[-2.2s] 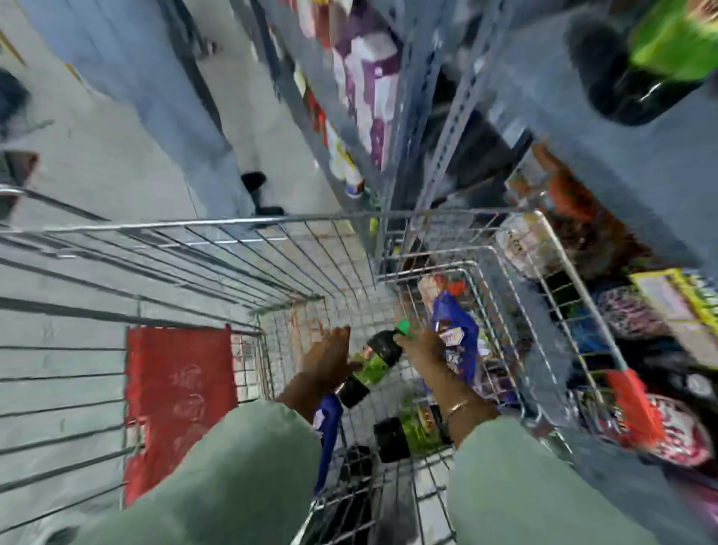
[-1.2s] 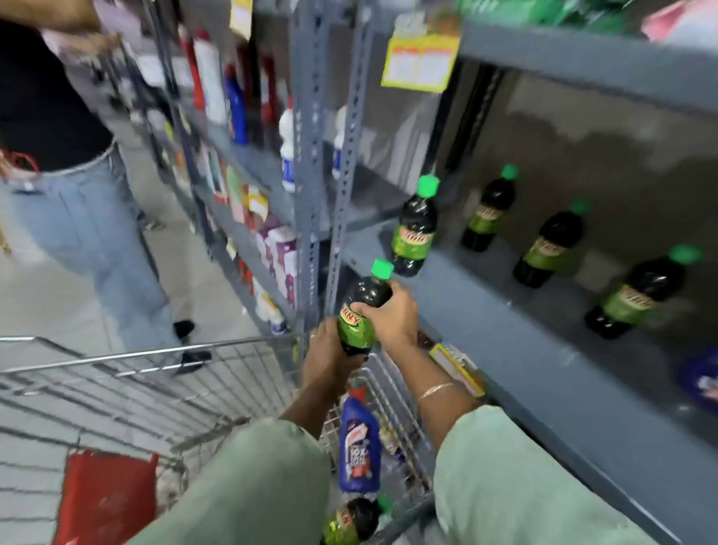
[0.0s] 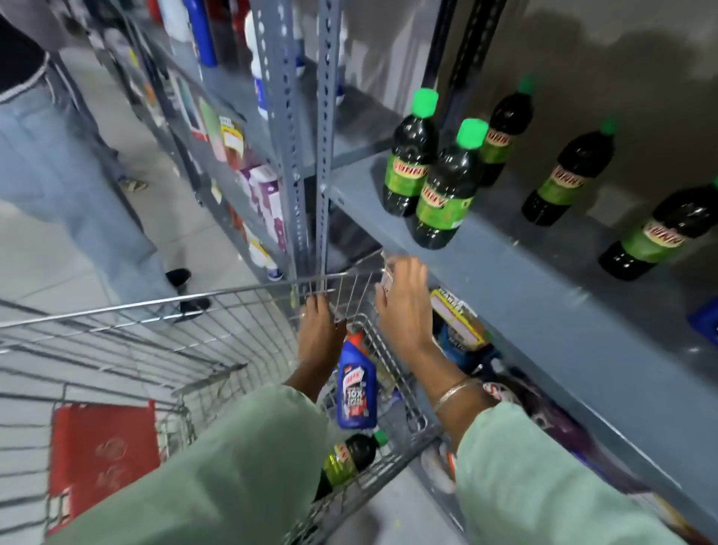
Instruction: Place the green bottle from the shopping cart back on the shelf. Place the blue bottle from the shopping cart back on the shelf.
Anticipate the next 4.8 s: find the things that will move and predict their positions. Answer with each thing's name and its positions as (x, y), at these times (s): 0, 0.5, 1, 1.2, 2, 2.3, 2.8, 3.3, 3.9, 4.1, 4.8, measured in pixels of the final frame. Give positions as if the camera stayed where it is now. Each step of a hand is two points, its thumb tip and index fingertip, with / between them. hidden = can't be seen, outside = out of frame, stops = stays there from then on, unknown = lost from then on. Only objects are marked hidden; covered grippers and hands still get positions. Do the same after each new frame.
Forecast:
dark bottle with green cap and label: (348, 460) (343, 456) (340, 434) (352, 390) (541, 254) (544, 257) (539, 247) stops
blue Harpic bottle with orange cap: (356, 384) (356, 384) (356, 384) (356, 384) (356, 384) (356, 384) (356, 384) (352, 374) (355, 384) (354, 374) (496, 286)
left hand: (344, 321)/(330, 299) (318, 485)/(312, 470) (314, 469)/(310, 443) (334, 424)/(323, 402) (507, 308)/(479, 275) (527, 310)/(483, 277) (444, 291)/(414, 263) (329, 379)/(316, 397) (357, 414)/(344, 412) (354, 410)/(344, 402) (490, 348)/(451, 302)
right hand: (381, 282)/(388, 262) (372, 417)/(379, 416) (368, 412)/(384, 400) (380, 356)/(394, 345) (595, 198)/(611, 179) (591, 210)/(604, 189) (485, 193)/(493, 172) (357, 349)/(373, 353) (353, 381)/(363, 378) (353, 373)/(362, 366) (500, 304)/(520, 275)

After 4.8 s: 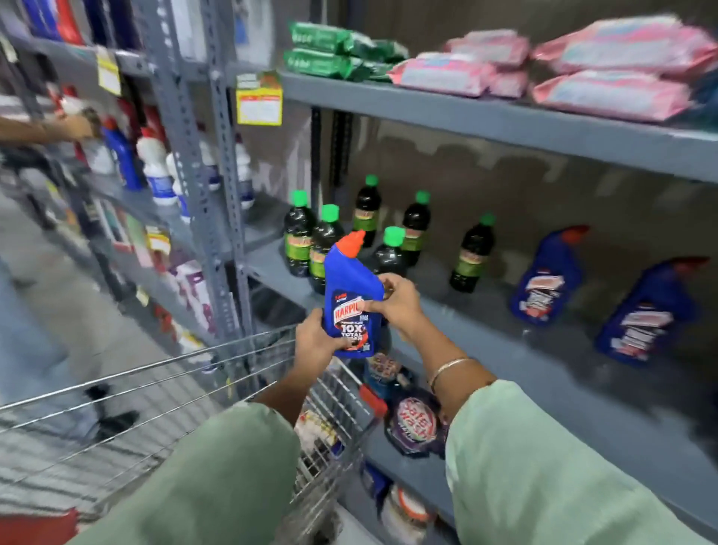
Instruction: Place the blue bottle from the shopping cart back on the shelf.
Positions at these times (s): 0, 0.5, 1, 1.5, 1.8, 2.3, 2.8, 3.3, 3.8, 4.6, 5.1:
blue Harpic bottle with orange cap: (351, 301) (506, 324) (515, 309) stops
blue Harpic bottle with orange cap: (184, 530) (184, 530) (184, 530) (184, 530) (184, 530) outside (197, 520) (272, 372) (445, 333) (608, 359) (636, 375)
left hand: (361, 346)/(335, 325) (503, 369)/(476, 340) (510, 356)/(480, 330) (320, 361)/(296, 349) (196, 461)/(174, 463) outside outside (281, 395)/(269, 384) (443, 366)/(425, 330) (592, 396)/(567, 358) (603, 419)/(586, 389)
right hand: (358, 314)/(368, 293) (512, 336)/(523, 314) (520, 325)/(535, 302) (378, 317)/(394, 319) (251, 374)/(262, 368) outside/(213, 542) (204, 518)/(217, 505) (289, 380)/(291, 361) (458, 336)/(465, 321) (617, 376)/(627, 352) (634, 424)/(642, 404)

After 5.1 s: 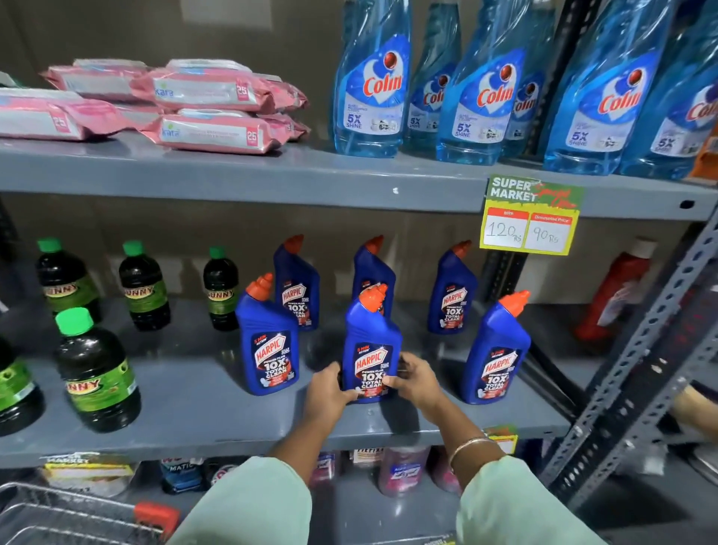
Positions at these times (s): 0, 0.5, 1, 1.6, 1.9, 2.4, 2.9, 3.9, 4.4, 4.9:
blue Harpic bottle with orange cap: (268, 339) (268, 339) (268, 339) (277, 344) (289, 351) (289, 353) (285, 356) (286, 358) (280, 360) (280, 360)
blue Harpic bottle with orange cap: (370, 347) (388, 350) (387, 352) (387, 352) (387, 352) (387, 352) (387, 352) (387, 352) (387, 352) (395, 357)
left hand: (364, 394)/(349, 374) (379, 398)/(362, 377) (312, 394)/(297, 399) (268, 398)/(256, 385) (274, 405)/(267, 389) (275, 405)/(268, 388) (270, 410)/(265, 390) (276, 412)/(263, 388) (374, 407)/(359, 382) (380, 401)/(370, 384)
right hand: (384, 384)/(386, 363) (397, 383)/(398, 366) (358, 400)/(375, 411) (288, 404)/(299, 375) (299, 412)/(308, 383) (298, 411)/(307, 383) (292, 417)/(302, 387) (299, 420)/(306, 388) (412, 408)/(417, 383) (402, 409)/(405, 386)

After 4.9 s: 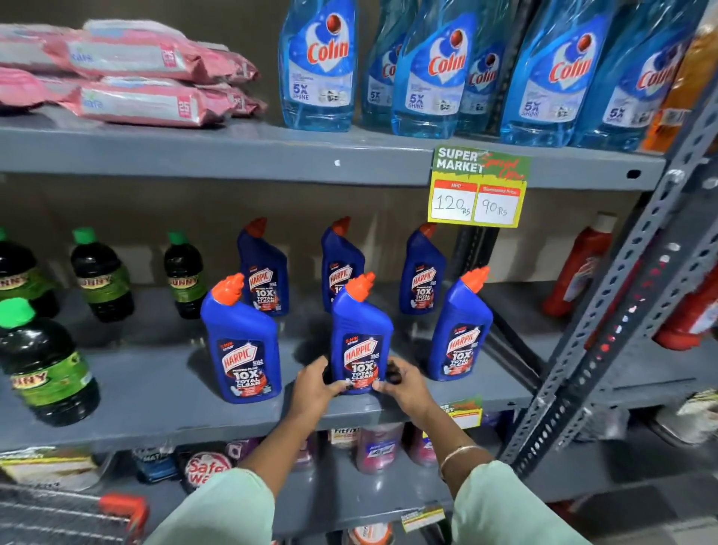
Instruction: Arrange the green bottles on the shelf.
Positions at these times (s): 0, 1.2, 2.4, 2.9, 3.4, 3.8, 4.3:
dark bottle with green cap and label: (45, 365) (100, 348) (136, 350) (136, 350) (136, 350) (136, 350) (145, 347)
blue Harpic bottle with orange cap: (360, 338) (337, 342) stops
left hand: (348, 382)/(339, 366) (105, 390)/(92, 366) outside outside outside (101, 373)/(82, 335) (144, 374)/(125, 341)
right hand: (370, 389)/(375, 367) (91, 407)/(125, 371) outside outside/(38, 382) outside/(31, 384) (133, 409)/(165, 394) (130, 405)/(170, 370)

